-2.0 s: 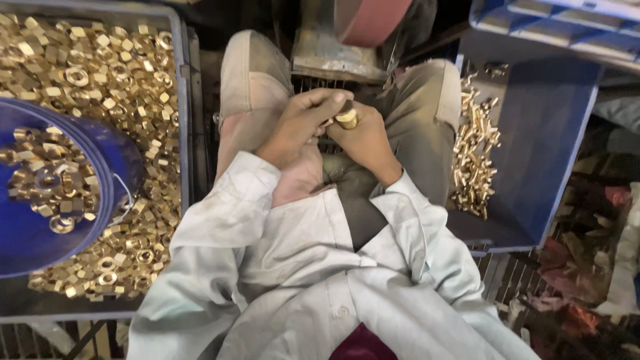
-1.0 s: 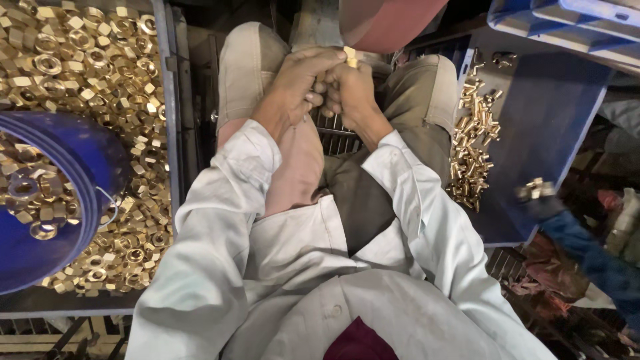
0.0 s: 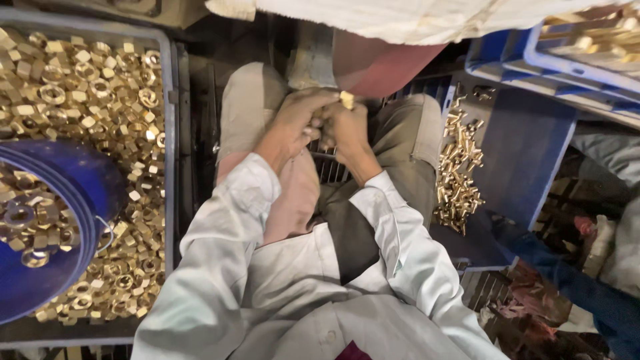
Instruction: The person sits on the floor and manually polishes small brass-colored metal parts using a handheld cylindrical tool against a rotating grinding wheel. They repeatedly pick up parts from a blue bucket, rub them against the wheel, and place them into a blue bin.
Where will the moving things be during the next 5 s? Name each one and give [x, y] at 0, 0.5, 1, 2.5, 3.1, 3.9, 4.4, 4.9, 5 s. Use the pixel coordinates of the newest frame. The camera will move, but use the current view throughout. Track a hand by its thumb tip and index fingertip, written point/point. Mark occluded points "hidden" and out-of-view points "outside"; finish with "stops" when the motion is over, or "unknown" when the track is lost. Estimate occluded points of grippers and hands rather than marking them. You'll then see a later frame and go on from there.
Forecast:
brass tube tool: hidden hidden [336, 168] [341, 170] [310, 176] [325, 171] [320, 173] [327, 160] [334, 158]
brass hex nut: [347, 99] [346, 104] [336, 164] hidden hidden hidden hidden hidden hidden
brass hex nut: hidden hidden hidden hidden hidden [320, 160] [321, 157] [322, 155] [332, 153]
left hand: [333, 97]/[334, 99] [331, 101]/[333, 103] [319, 166]/[323, 154] [205, 228]/[211, 204] [303, 144]/[307, 139] [307, 161]/[314, 150] [317, 164]/[321, 155] [314, 154]/[315, 132] [322, 154]/[329, 133]
right hand: [326, 110]/[326, 117] [326, 114]/[328, 121] [313, 161]/[317, 163] [312, 170]/[324, 181] [298, 189]/[298, 172] [310, 185]/[310, 170] [319, 183]/[322, 173] [309, 169]/[311, 158] [312, 160]/[313, 152]

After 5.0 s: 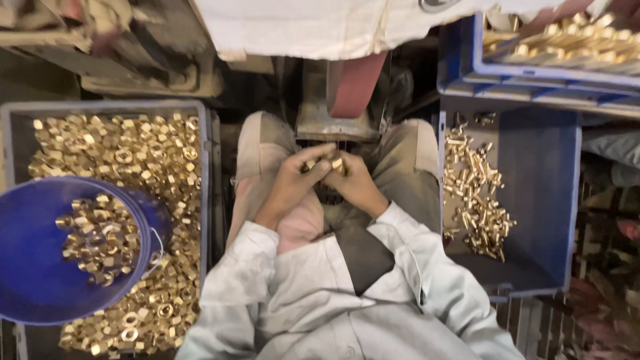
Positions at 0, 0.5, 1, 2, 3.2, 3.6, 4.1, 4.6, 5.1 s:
brass tube tool: [340, 169] hidden hidden hidden [335, 241] [313, 228] [336, 199] [326, 194] [330, 195]
brass hex nut: [337, 163] [345, 131] [334, 132] [336, 127] [335, 239] [226, 256] hidden hidden hidden
left hand: [327, 163]/[332, 146] [331, 132]/[340, 136] [324, 128]/[328, 135] [323, 125]/[330, 130] [318, 281]/[296, 230] [252, 265]/[226, 244] [173, 255]/[165, 234] [309, 169]/[327, 170] [327, 184]/[325, 169]
right hand: [321, 172]/[321, 166] [328, 141]/[333, 150] [321, 143]/[325, 147] [321, 139]/[324, 143] [300, 227]/[308, 228] [298, 238]/[302, 230] [314, 203]/[323, 210] [318, 198]/[326, 192] [323, 202]/[333, 199]

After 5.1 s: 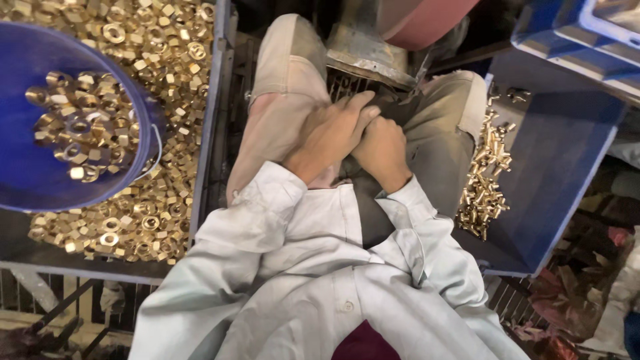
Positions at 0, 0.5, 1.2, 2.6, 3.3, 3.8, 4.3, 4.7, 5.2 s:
brass tube tool: [365, 124] [369, 126] [378, 119] hidden hidden hidden [384, 146] [348, 178] [355, 139]
brass hex nut: hidden [369, 120] [379, 111] [388, 45] [389, 52] [379, 46] [385, 144] [346, 181] [105, 157]
left hand: [372, 109]/[371, 90] [375, 103]/[384, 80] [375, 102]/[381, 95] [375, 39]/[380, 50] [372, 41]/[379, 54] [362, 42]/[368, 54] [380, 187]/[380, 116] [368, 199]/[357, 145] [146, 157]/[90, 130]
right hand: [352, 131]/[362, 131] [352, 130]/[353, 124] [362, 108]/[361, 118] [367, 52]/[370, 60] [365, 56]/[364, 62] [358, 55]/[354, 61] [347, 124]/[357, 127] [309, 164]/[316, 158] [327, 136]/[339, 147]

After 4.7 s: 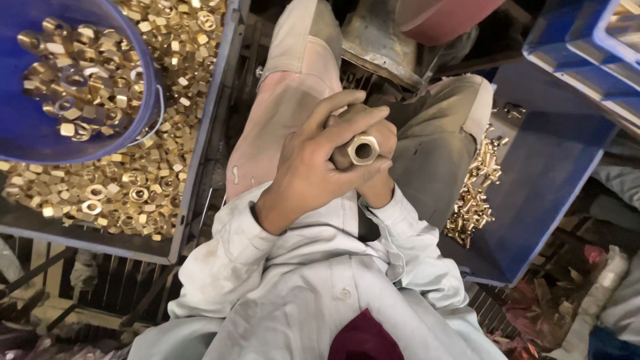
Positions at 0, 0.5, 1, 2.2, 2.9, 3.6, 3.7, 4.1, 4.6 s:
brass tube tool: [363, 151] [370, 118] [395, 110] hidden hidden hidden hidden hidden hidden
brass hex nut: [363, 150] [132, 97] hidden hidden hidden hidden hidden hidden hidden
brass hex nut: hidden hidden [286, 118] hidden [379, 96] [412, 54] [415, 39] [403, 33] [406, 29]
left hand: [384, 168]/[381, 111] [171, 103]/[120, 67] [296, 107]/[295, 75] [391, 97]/[405, 82] [398, 87]/[413, 74] [404, 40]/[412, 48] [401, 35]/[406, 44] [389, 25]/[392, 34] [393, 16]/[398, 27]
right hand: [326, 133]/[334, 128] [342, 113]/[353, 124] [366, 104]/[369, 115] [371, 111]/[376, 118] [369, 111]/[367, 114] [390, 51]/[390, 60] [388, 47]/[391, 57] [377, 42]/[385, 55] [381, 35]/[387, 43]

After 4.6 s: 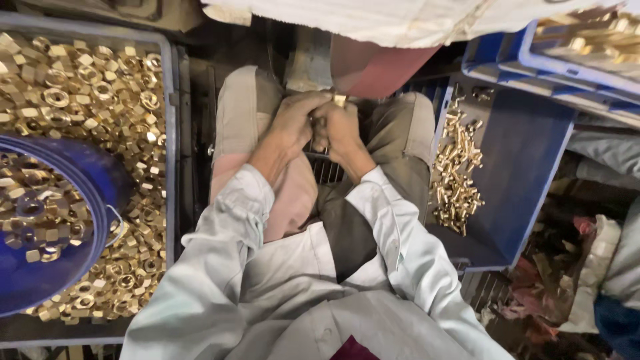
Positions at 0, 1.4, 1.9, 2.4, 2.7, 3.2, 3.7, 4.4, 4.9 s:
brass tube tool: hidden hidden [361, 248] [339, 216] [338, 214] [329, 219] [328, 196] [333, 175] [332, 170]
brass hex nut: [340, 100] [343, 113] [360, 246] [339, 214] [337, 213] [326, 229] [127, 257] hidden hidden
left hand: [324, 92]/[333, 99] [327, 114]/[338, 115] [307, 159]/[320, 144] [309, 200]/[315, 166] [354, 257]/[334, 215] [343, 249]/[314, 212] [172, 252]/[96, 238] [157, 119]/[127, 106] [174, 125]/[147, 106]
right hand: [318, 109]/[325, 118] [322, 125]/[323, 131] [322, 217]/[338, 228] [314, 194]/[326, 204] [310, 195]/[318, 202] [304, 212]/[309, 206] [306, 188]/[318, 200] [312, 173]/[329, 187] [308, 169]/[321, 183]

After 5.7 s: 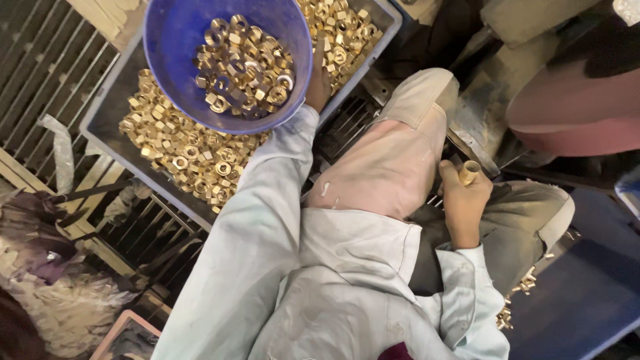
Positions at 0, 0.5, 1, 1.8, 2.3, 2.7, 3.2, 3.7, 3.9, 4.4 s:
brass tube tool: [469, 172] [466, 171] [419, 102] [403, 26] [407, 49] [440, 137] [472, 215] [463, 213] stops
blue plastic bucket of nuts: [229, 55] [229, 55] [229, 55] [319, 38] [324, 43] [322, 18] stops
brass hex nut: hidden hidden hidden hidden hidden hidden hidden hidden [220, 92] [214, 121]
left hand: [332, 74]/[322, 44] [332, 77]/[324, 56] [162, 83]/[133, 78] [266, 9]/[262, 1] [270, 16]/[270, 25] [234, 23]/[239, 27] [266, 78]/[244, 52] [248, 86]/[245, 75] [232, 87]/[229, 80] [214, 95]/[216, 90]
right hand: [445, 161]/[448, 178] [442, 162]/[447, 178] [396, 99]/[394, 84] [394, 10]/[384, 12] [400, 14]/[391, 22] [432, 114]/[427, 115] [476, 194]/[464, 190] [461, 191]/[452, 189] stops

